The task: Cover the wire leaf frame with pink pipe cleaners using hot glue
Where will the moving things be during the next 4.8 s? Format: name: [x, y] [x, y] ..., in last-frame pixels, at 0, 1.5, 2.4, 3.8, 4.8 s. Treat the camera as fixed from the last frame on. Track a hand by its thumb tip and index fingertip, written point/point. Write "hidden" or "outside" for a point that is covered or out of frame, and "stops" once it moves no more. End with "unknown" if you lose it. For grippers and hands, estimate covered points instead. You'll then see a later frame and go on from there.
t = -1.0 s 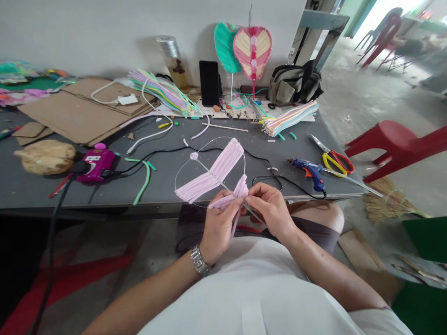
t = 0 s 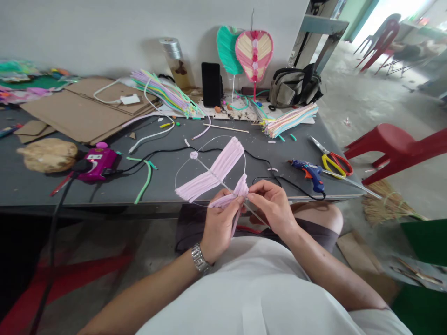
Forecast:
wire leaf frame with pink pipe cleaners: [216, 176] [216, 178] [210, 175] [240, 164] [245, 169]
left hand: [244, 196]/[236, 203] [245, 198]/[236, 204] [236, 193]/[231, 200] [248, 194]/[244, 198] [246, 196]/[242, 200]
right hand: [245, 194]/[249, 195] [245, 197]/[250, 200] [249, 207]/[246, 211] [260, 199]/[263, 196] [252, 203]/[245, 202]

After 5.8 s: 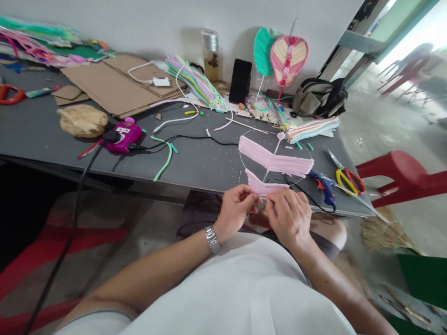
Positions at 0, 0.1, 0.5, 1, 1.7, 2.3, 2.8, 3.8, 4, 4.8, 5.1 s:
wire leaf frame with pink pipe cleaners: [270, 167] [270, 167] [266, 166] [264, 166] [259, 163] [234, 160] [228, 164] [241, 195] [250, 196] [248, 179] [230, 138]
left hand: [263, 193]/[257, 199] [264, 193]/[258, 200] [265, 194]/[259, 199] [262, 195]/[257, 201] [261, 193]/[257, 197] [254, 190]/[253, 184] [249, 199]/[251, 191] [263, 187]/[260, 187] [266, 186]/[261, 186] [257, 160]/[253, 163] [224, 113]/[220, 122]
right hand: [270, 197]/[268, 206] [271, 196]/[269, 206] [272, 196]/[271, 204] [273, 195]/[272, 202] [270, 194]/[275, 191] [266, 200]/[262, 205] [266, 198]/[261, 203] [283, 176]/[282, 186] [285, 176]/[278, 180] [277, 162]/[280, 168] [246, 103]/[249, 101]

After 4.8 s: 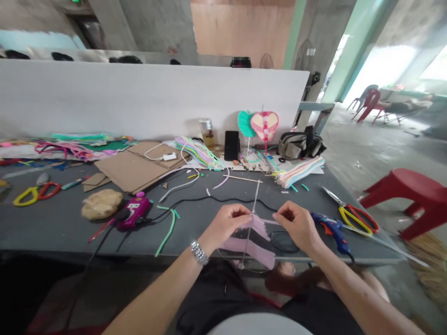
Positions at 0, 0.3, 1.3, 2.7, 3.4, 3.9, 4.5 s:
wire leaf frame with pink pipe cleaners: [248, 240] [225, 201] [209, 190] [230, 207] [256, 226] [256, 223] [263, 225]
blue hot glue gun: [331, 229] [331, 229] [331, 229] [331, 229] [333, 230] [358, 223] [301, 230]
left hand: [253, 218]/[250, 221] [217, 181]/[215, 187] [197, 174]/[200, 182] [227, 187]/[225, 193] [252, 203]/[247, 209] [254, 204]/[249, 209] [258, 204]/[255, 210]
right hand: [273, 215]/[278, 220] [237, 163]/[239, 160] [225, 151]/[238, 145] unknown

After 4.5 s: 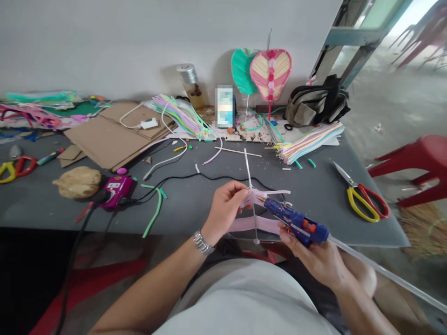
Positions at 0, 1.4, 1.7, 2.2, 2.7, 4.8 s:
blue hot glue gun: [299, 224] [311, 220] [307, 216] [306, 214] [307, 214] [303, 221]
left hand: [250, 190]/[248, 195] [259, 199]/[257, 204] [256, 199]/[254, 204] stops
right hand: [281, 233]/[279, 231] [294, 230]/[293, 236] [292, 227]/[292, 230] [291, 225]/[296, 233] [293, 225]/[297, 233] [291, 230]/[297, 234]

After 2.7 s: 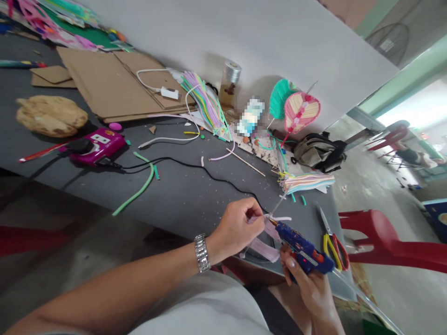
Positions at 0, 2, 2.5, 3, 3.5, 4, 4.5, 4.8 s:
wire leaf frame with pink pipe cleaners: [263, 238] [262, 240] [263, 240] [257, 236] [258, 236] [267, 244] [264, 247] [265, 247]
blue hot glue gun: [306, 251] [302, 257] [302, 254] [327, 253] [322, 254] [348, 246] stops
left hand: [262, 219]/[260, 223] [262, 218]/[260, 222] [263, 218]/[260, 222] [258, 215]/[255, 217] [261, 216]/[257, 218] [274, 229]/[265, 229] [269, 231]/[265, 231] [270, 231]/[266, 231]
right hand: [285, 256]/[282, 264] [281, 260]/[282, 265] [281, 258]/[278, 257] [307, 258]/[300, 257] [317, 257]/[311, 256] [294, 238]/[285, 226] [281, 233]/[274, 231] [281, 235]/[277, 233]

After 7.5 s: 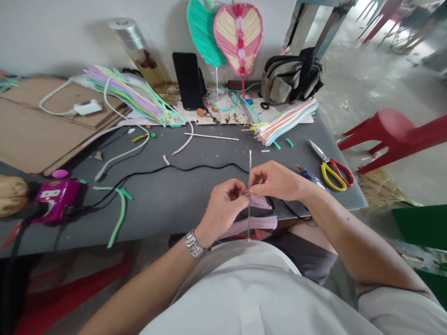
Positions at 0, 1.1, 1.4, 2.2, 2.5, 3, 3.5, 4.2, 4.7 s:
wire leaf frame with pink pipe cleaners: [249, 215] [248, 215] [249, 216] [254, 214] [258, 212] [259, 210] [255, 206] [249, 211] [250, 215]
left hand: [249, 199]/[246, 198] [248, 198]/[244, 197] [248, 196]/[244, 198] [241, 198]/[239, 192] [236, 187]/[245, 183] [218, 136]/[211, 152] [250, 189]/[248, 193] [247, 190]/[247, 193] [248, 198]/[246, 204]
right hand: [253, 191]/[254, 194] [263, 196]/[259, 197] [261, 198]/[259, 199] [257, 195]/[258, 195] [258, 194]/[257, 193] [256, 194]/[257, 193] [253, 190]/[254, 188] [254, 189]/[256, 190] [256, 201]/[258, 202]

